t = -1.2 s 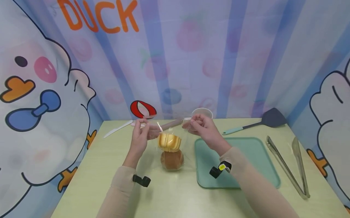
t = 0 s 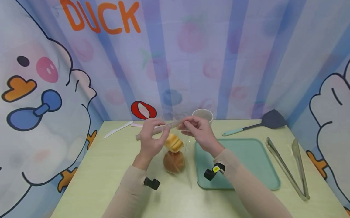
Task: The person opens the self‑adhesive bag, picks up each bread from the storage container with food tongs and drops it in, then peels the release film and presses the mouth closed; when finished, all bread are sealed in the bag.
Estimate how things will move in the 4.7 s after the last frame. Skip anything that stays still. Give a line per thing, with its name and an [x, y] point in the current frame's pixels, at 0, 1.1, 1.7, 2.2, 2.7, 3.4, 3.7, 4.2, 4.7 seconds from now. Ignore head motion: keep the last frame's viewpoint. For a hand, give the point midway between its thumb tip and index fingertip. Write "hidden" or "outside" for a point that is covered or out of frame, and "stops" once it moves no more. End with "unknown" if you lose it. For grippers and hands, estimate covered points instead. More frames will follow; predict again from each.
clear plastic bag with two breads: [174, 148] [178, 151] [179, 151] [180, 151] stops
left hand: [167, 124] [184, 119] [181, 121] [182, 121] [181, 121] [173, 118] [182, 121] [185, 120] [181, 119]

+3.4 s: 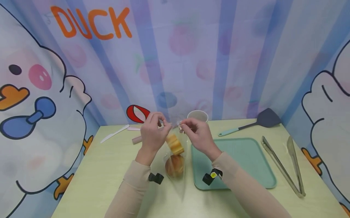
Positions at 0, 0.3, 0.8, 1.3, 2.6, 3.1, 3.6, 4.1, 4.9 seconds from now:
clear plastic bag with two breads: [176, 151] [177, 152] [177, 152] [177, 152] [178, 148] [181, 147] [182, 147] [180, 148] [179, 148]
thin clear release film strip: hidden hidden hidden hidden [165, 124] [161, 125] [158, 125] [159, 124] [152, 124]
left hand: [167, 120] [176, 123] [178, 122] [175, 121] [161, 122] [156, 126] [150, 126] [152, 125] [141, 122]
right hand: [180, 124] [180, 124] [179, 124] [180, 123] [187, 118] [190, 117] stops

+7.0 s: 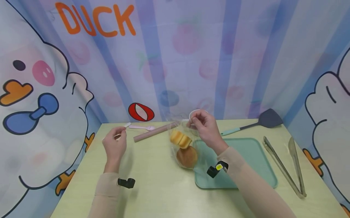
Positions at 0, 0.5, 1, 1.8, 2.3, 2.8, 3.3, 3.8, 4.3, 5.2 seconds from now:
clear plastic bag with two breads: [184, 144] [184, 144] [184, 145] [178, 142] [178, 142] [178, 143] [177, 143] [176, 144] [176, 145] [172, 146]
left hand: [128, 128] [147, 126] [164, 118] [158, 121] [162, 122] [162, 122] [162, 124] [162, 127] [162, 126] [156, 125]
right hand: [189, 118] [189, 118] [191, 118] [195, 116] [194, 115] [192, 119] [192, 117] [194, 114] [195, 113] [185, 121]

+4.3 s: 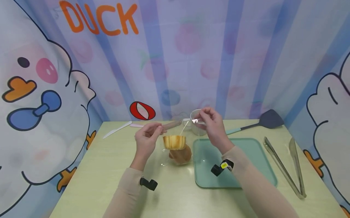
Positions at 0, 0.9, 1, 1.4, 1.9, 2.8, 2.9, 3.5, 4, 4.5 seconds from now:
clear plastic bag with two breads: [177, 144] [173, 144] [173, 144] [169, 141] [169, 144] [169, 144] [169, 144] [154, 153] [160, 144] [172, 144]
left hand: [163, 125] [158, 124] [157, 124] [151, 122] [152, 122] [149, 125] [148, 126] [147, 125] [149, 119] [150, 118]
right hand: [197, 112] [186, 121] [186, 120] [190, 117] [190, 119] [193, 122] [194, 122] [192, 122] [175, 140] [188, 124]

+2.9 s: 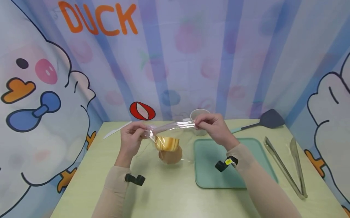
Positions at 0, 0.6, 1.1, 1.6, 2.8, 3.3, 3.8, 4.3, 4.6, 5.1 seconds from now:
clear plastic bag with two breads: [169, 145] [153, 154] [160, 144] [171, 144] [179, 144] [178, 146] [177, 146] [175, 140] [173, 145] [177, 151]
left hand: [148, 126] [146, 126] [149, 119] [149, 118] [155, 129] [154, 129] [157, 128] [156, 126] [158, 122] [165, 126]
right hand: [194, 123] [192, 122] [175, 141] [188, 124] [195, 120] [198, 124] [197, 125] [192, 120] [188, 118] [172, 129]

